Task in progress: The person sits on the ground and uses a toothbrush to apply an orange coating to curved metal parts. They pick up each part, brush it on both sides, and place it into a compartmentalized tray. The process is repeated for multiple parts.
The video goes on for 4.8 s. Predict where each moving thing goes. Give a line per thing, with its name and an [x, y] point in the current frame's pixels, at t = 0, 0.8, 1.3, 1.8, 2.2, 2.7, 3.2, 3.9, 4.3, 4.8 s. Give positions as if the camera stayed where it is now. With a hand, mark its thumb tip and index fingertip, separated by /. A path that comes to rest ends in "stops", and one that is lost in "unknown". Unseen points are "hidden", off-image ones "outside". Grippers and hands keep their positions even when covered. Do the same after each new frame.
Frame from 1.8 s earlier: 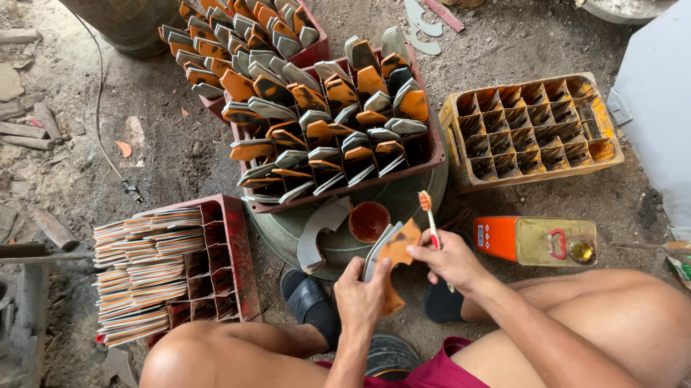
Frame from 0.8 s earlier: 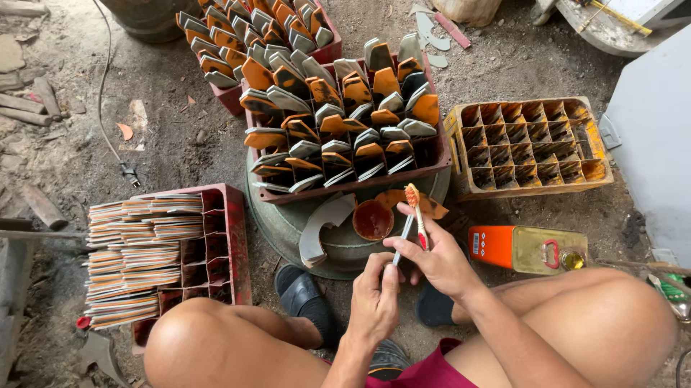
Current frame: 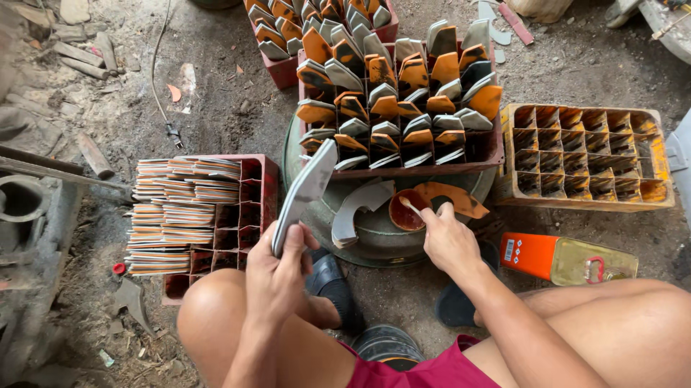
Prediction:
white and red toothbrush: [425, 217] [413, 229] [453, 208] [416, 194] [404, 216] [425, 186] [456, 151] [435, 209] [402, 215] [400, 237]
stack of curved grey parts: [300, 199] [322, 194] [340, 199] [373, 192] [373, 193] [377, 191] [374, 190] [366, 191] [366, 198] [370, 198]
left hand: [298, 226]/[309, 238] [317, 219]/[333, 233] [328, 215]/[350, 229] [364, 209]/[387, 225] [364, 210]/[387, 227] [368, 214]/[387, 228] [361, 214]/[382, 231] [351, 211]/[375, 229] [307, 227]/[376, 232] [308, 235]/[378, 236]
right hand: [428, 227]/[426, 217] [422, 238]/[418, 227] [473, 218]/[454, 205] [428, 213]/[420, 186] [417, 231]/[402, 204] [432, 203]/[422, 175] [458, 172]/[454, 143] [455, 221]/[436, 195] [422, 231]/[400, 206] [419, 243]/[395, 221]

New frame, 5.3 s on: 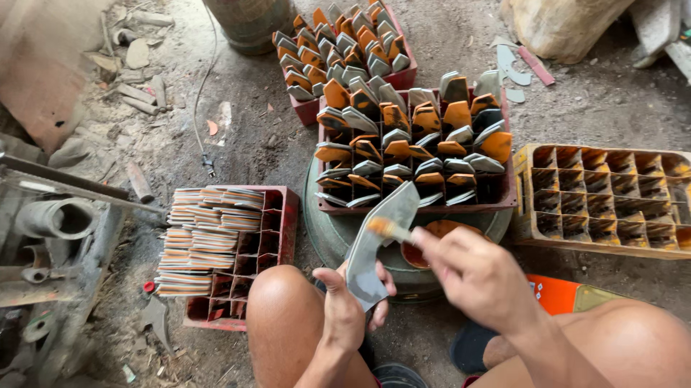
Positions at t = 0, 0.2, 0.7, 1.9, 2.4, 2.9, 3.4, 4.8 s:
white and red toothbrush: [418, 240] [440, 220] [477, 206] [461, 243] [460, 228] [442, 231] [429, 235] [469, 214]
stack of curved grey parts: [371, 241] [372, 239] [368, 235] [407, 236] [410, 233] [408, 232] [408, 231] [404, 227]
left hand: [315, 275]/[380, 275] [312, 270]/[378, 274] [339, 255]/[376, 270] [400, 268]/[384, 239] [398, 269]/[382, 240] [399, 266]/[382, 239] [397, 267]/[383, 239] [394, 266]/[376, 236]
right hand: [432, 261]/[413, 233] [445, 243]/[436, 211] [490, 221]/[487, 192] [478, 259]/[455, 229] [470, 255]/[456, 227] [456, 254]/[439, 222] [440, 254]/[425, 229] [480, 229]/[472, 199]

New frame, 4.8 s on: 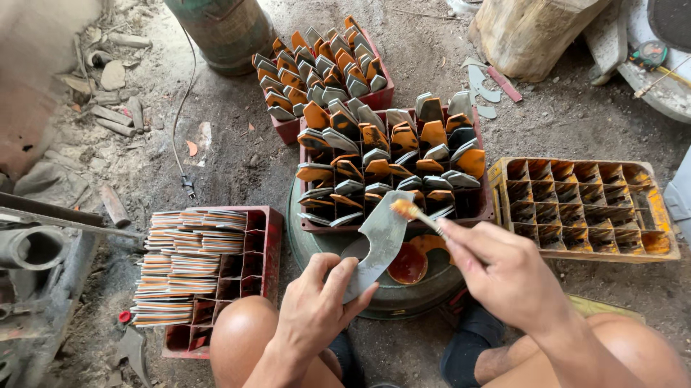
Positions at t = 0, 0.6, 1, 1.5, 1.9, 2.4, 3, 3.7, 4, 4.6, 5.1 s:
white and red toothbrush: [441, 231] [435, 254] [429, 253] [415, 258] [402, 268] [431, 301] [440, 255] [418, 271] [417, 274] [439, 263] [439, 208]
stack of curved grey parts: [379, 246] [374, 250] [373, 249] [369, 251] [372, 248] [395, 287] [395, 252] [324, 239] [319, 241] [345, 252] [375, 271]
left hand: [371, 286]/[351, 257] [382, 301]/[346, 259] [344, 288]/[343, 261] [340, 276]/[324, 231] [343, 285]/[330, 232] [361, 309]/[365, 243] [413, 308]/[403, 252] [342, 268]/[335, 239] [335, 266]/[330, 238] [344, 270]/[358, 247] [361, 303]/[389, 272]
right hand: [452, 245]/[442, 215] [451, 271]/[431, 248] [446, 276]/[422, 248] [432, 284]/[407, 253] [417, 288]/[394, 258] [416, 322]/[438, 299] [393, 283]/[416, 280] [427, 283]/[420, 268] [429, 289]/[423, 274] [453, 266]/[433, 257] [444, 230]/[434, 199]

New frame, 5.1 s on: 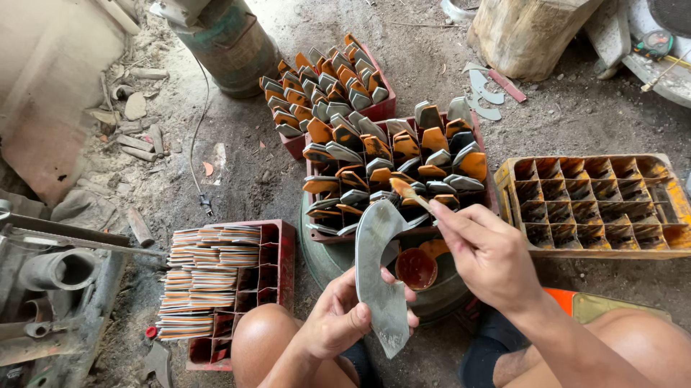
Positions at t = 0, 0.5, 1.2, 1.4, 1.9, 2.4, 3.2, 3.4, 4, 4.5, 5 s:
white and red toothbrush: [434, 211] [416, 224] [402, 252] [428, 223] [390, 269] [445, 225] [422, 264] [434, 233] [435, 249] [429, 236] [430, 239]
stack of curved grey parts: [375, 275] [374, 282] [360, 274] [356, 273] [370, 277] [376, 256] [385, 262] [389, 264] [392, 268] [389, 262] [387, 264]
left hand: [362, 306]/[390, 276] [364, 313]/[390, 281] [358, 313]/[377, 274] [357, 312]/[372, 273] [363, 317]/[386, 278] [362, 292]/[364, 256] [360, 288]/[366, 257] [353, 290]/[369, 260] [346, 297]/[371, 263] stops
right hand: [441, 232]/[428, 203] [434, 243]/[416, 217] [420, 269]/[402, 236] [435, 246]/[424, 216] [421, 283]/[396, 258] [463, 242]/[445, 216] [445, 274]/[421, 251] [449, 247]/[434, 231] [450, 259]/[433, 242] stops

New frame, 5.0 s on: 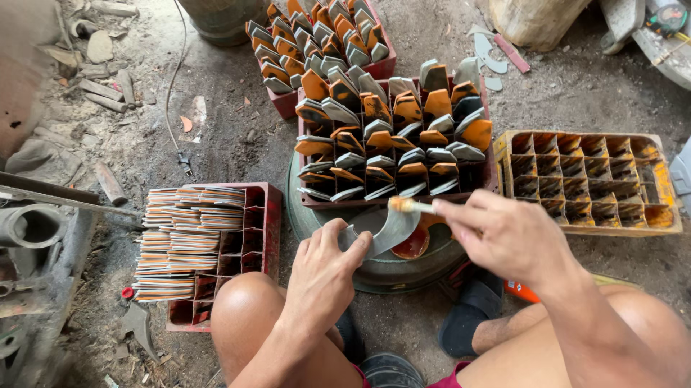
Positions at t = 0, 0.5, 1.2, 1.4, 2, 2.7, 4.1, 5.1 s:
white and red toothbrush: [436, 210] [418, 231] [448, 194] [406, 240] [439, 195] [467, 161] outside outside
stack of curved grey parts: [388, 234] [381, 229] [376, 223] [375, 221] [370, 217] [384, 230] [447, 186] [460, 193]
left hand: [341, 264]/[366, 232] [352, 260]/[361, 226] [355, 256]/[355, 224] [355, 256]/[354, 223] [356, 254]/[350, 220] [359, 269]/[364, 234] [460, 189]/[444, 193] [489, 215]/[457, 200]
right hand: [455, 227]/[438, 209] [439, 242]/[419, 222] [458, 219]/[442, 195] [426, 249]/[407, 230] [441, 225]/[427, 202] [445, 198]/[459, 152] outside outside/[673, 148]

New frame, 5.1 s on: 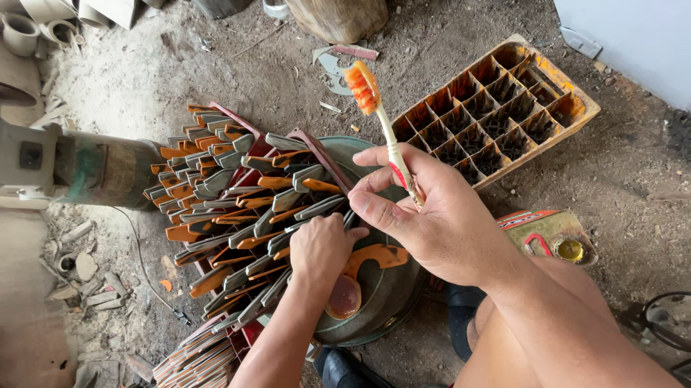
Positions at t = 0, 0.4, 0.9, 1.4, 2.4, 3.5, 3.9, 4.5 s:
white and red toothbrush: [391, 140] [389, 141] [388, 150] [386, 149] [363, 158] [343, 316] [341, 334] [258, 348]
curved orange part: [377, 253] [377, 253] [377, 253] [377, 253] [422, 261] [274, 383] [222, 376] [246, 340]
left hand: [365, 236]/[333, 239] [353, 237]/[333, 231] [335, 240]/[326, 211] [341, 242]/[339, 222] [401, 254]/[403, 243] outside outside/[221, 376] [249, 383]/[249, 355]
right hand: [361, 200]/[358, 163] [362, 202]/[359, 163] [357, 207]/[358, 171] [358, 207]/[358, 171] [383, 186]/[377, 162] [347, 318]/[340, 305] [346, 335]/[339, 329] [276, 358]/[255, 342]

